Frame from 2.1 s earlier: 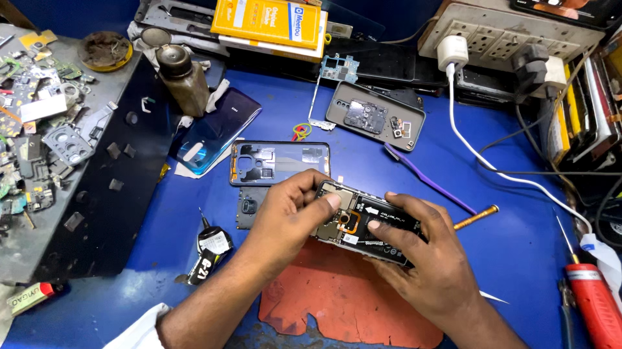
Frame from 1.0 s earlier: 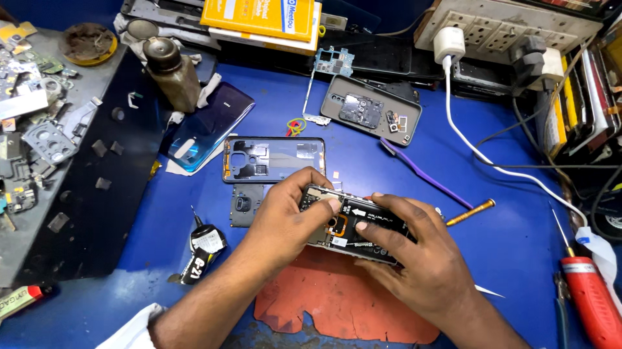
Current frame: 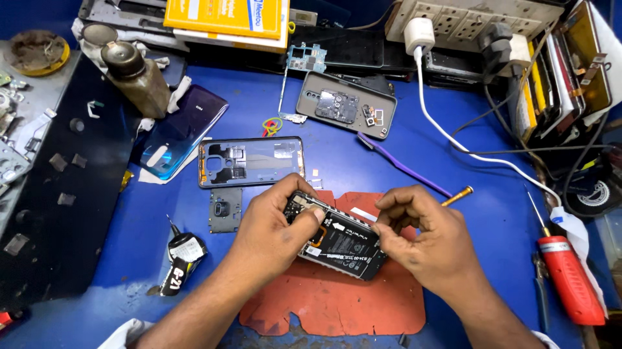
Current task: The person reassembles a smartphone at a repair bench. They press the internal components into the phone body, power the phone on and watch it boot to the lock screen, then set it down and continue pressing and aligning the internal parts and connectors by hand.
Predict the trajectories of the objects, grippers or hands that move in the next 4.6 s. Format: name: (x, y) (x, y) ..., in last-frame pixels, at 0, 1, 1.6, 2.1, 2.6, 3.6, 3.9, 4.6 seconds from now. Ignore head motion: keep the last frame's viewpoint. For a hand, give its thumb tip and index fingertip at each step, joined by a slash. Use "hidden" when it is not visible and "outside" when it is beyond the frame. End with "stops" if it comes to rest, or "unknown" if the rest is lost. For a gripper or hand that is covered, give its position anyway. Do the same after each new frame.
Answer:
black smartphone with open back: (337, 237) (347, 249) (344, 250) (335, 223) (329, 218) (334, 213) (335, 216) (331, 213)
left hand: (318, 212)/(317, 209) (333, 225)/(329, 220) (331, 226)/(327, 222) (311, 198)/(308, 195) (305, 193)/(303, 189) (307, 187)/(305, 186) (309, 190)/(307, 187) (304, 188)/(304, 185)
right hand: (378, 229)/(384, 207) (359, 224)/(371, 207) (352, 224)/(368, 210) (348, 248)/(363, 202) (341, 259)/(343, 207) (500, 51)/(583, 1) (506, 44)/outside (386, 213)/(394, 167)

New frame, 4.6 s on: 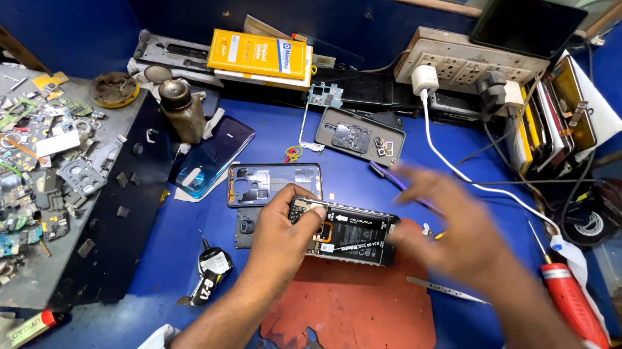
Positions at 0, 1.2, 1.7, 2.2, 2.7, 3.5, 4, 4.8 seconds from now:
black smartphone with open back: (345, 234) (363, 222) (343, 236) (337, 244) (337, 244) (323, 246) stops
left hand: (320, 210)/(320, 207) (342, 230)/(338, 208) (333, 220)/(329, 208) (331, 224)/(327, 214) (324, 212)/(335, 203) (271, 194)/(324, 207) (272, 188)/(322, 206) (278, 188)/(327, 208)
right hand: (397, 235)/(404, 192) (392, 241)/(389, 222) (370, 254)/(365, 236) (358, 263)/(349, 246) (356, 263)/(347, 250) (352, 264)/(340, 248) (376, 250)/(367, 241) (374, 255)/(367, 246)

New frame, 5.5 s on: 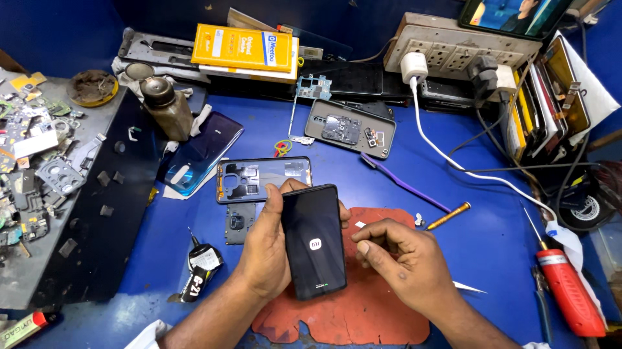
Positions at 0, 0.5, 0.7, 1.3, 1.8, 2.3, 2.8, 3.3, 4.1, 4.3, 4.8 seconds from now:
black smartphone with open back: (314, 241) (315, 241) (314, 242) (333, 267) (331, 266) (324, 252) (316, 246) (319, 250) (292, 225) (292, 225) (298, 229)
left hand: (265, 184)/(317, 203) (265, 184)/(318, 202) (265, 182)/(319, 200) (302, 199)/(348, 231) (298, 196)/(344, 225) (275, 189)/(328, 214) (262, 185)/(321, 205) (268, 187)/(324, 210) (224, 173)/(289, 174) (222, 175)/(282, 174) (229, 177)/(295, 178)
right hand: (365, 248)/(359, 240) (365, 248)/(359, 240) (367, 249)/(359, 241) (367, 237)/(363, 214) (370, 231)/(362, 209) (357, 239)/(352, 242) (353, 251)/(349, 249) (354, 241)/(352, 252) (347, 271)/(336, 258) (348, 268)/(339, 259) (346, 253)/(345, 263)

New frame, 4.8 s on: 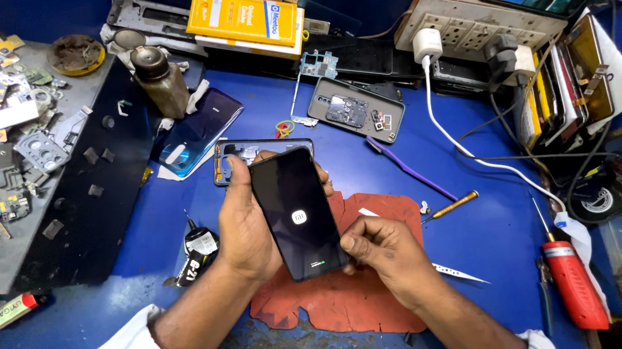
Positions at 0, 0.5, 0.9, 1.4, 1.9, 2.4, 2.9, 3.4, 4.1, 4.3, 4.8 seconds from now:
black smartphone with open back: (298, 214) (291, 208) (300, 212) (303, 216) (302, 218) (307, 221) (313, 225) (314, 227) (315, 225) (313, 223) (311, 222)
red rotary tool with thin metal rod: (573, 282) (573, 282) (573, 282) (574, 280) (539, 283) (549, 272) (519, 262) (496, 255) (416, 262) (398, 271) (391, 273)
translucent plastic bag with blue logo: (579, 238) (579, 238) (579, 238) (579, 238) (564, 251) (546, 223) (478, 238) (496, 239) stops
left hand: (227, 158)/(296, 162) (217, 155)/(282, 153) (231, 152)/(308, 157) (241, 153)/(314, 162) (243, 155)/(316, 168) (250, 152)/(317, 167) (260, 154)/(327, 172) (263, 154)/(336, 177) (256, 157)/(321, 173) (247, 165)/(318, 171) (243, 165)/(316, 171)
right hand: (346, 239)/(345, 250) (350, 254)/(339, 242) (567, 226)/(579, 214) (548, 276)/(599, 246) (549, 264)/(588, 249) (523, 255)/(552, 240) (489, 250)/(510, 220) (468, 249)/(500, 211) (398, 264)/(408, 224) (381, 274)/(393, 234) (372, 273)/(387, 237)

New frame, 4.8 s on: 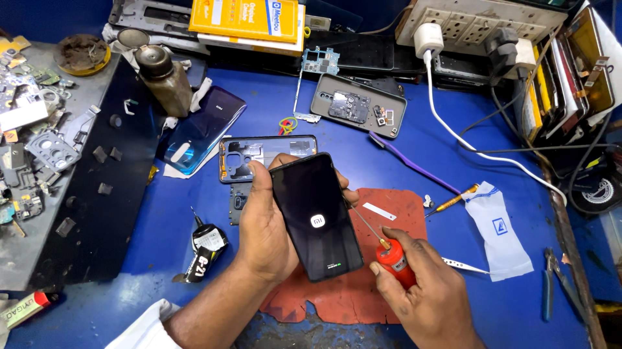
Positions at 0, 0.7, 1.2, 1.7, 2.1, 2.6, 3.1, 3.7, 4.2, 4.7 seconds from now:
black smartphone with open back: (316, 217) (316, 218) (315, 218) (314, 217) (312, 216) (315, 219) (317, 224) (317, 224) (321, 224) (326, 239)
red rotary tool with thin metal rod: (397, 266) (398, 266) (398, 268) (398, 270) (398, 272) (412, 269) (416, 269) (413, 273) (423, 270) (430, 256)
left hand: (248, 162)/(321, 167) (250, 161)/(320, 167) (250, 161)/(322, 167) (248, 159)/(321, 163) (247, 158)/(320, 164) (257, 153)/(325, 165) (264, 154)/(331, 172) (265, 152)/(335, 171) (270, 156)/(339, 176) (342, 204)/(338, 192)
right hand: (377, 267)/(391, 231) (379, 270)/(392, 233) (380, 273)/(393, 235) (380, 275)/(392, 236) (379, 277)/(391, 237) (390, 272)/(403, 234) (397, 271)/(407, 232) (395, 279)/(405, 242) (403, 275)/(414, 231) (412, 258)/(422, 223)

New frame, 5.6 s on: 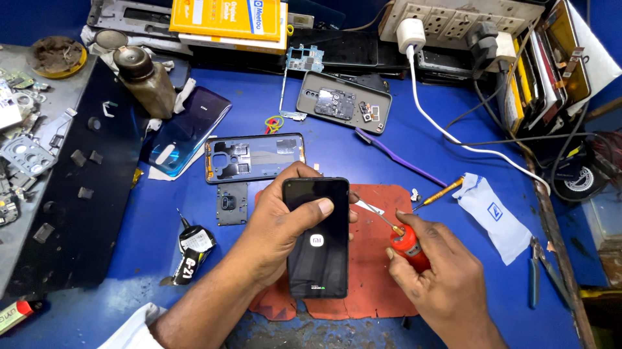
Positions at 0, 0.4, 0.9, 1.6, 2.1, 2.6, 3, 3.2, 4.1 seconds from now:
red rotary tool with thin metal rod: (411, 249) (411, 249) (410, 251) (409, 254) (410, 254) (413, 256) (412, 258) (412, 259) (409, 263)
right hand: (393, 252)/(403, 216) (393, 252)/(403, 216) (392, 254)/(401, 218) (393, 257)/(400, 220) (393, 257)/(402, 220) (396, 259)/(405, 222) (393, 262)/(404, 225) (393, 263)/(403, 226) (392, 267)/(401, 231)

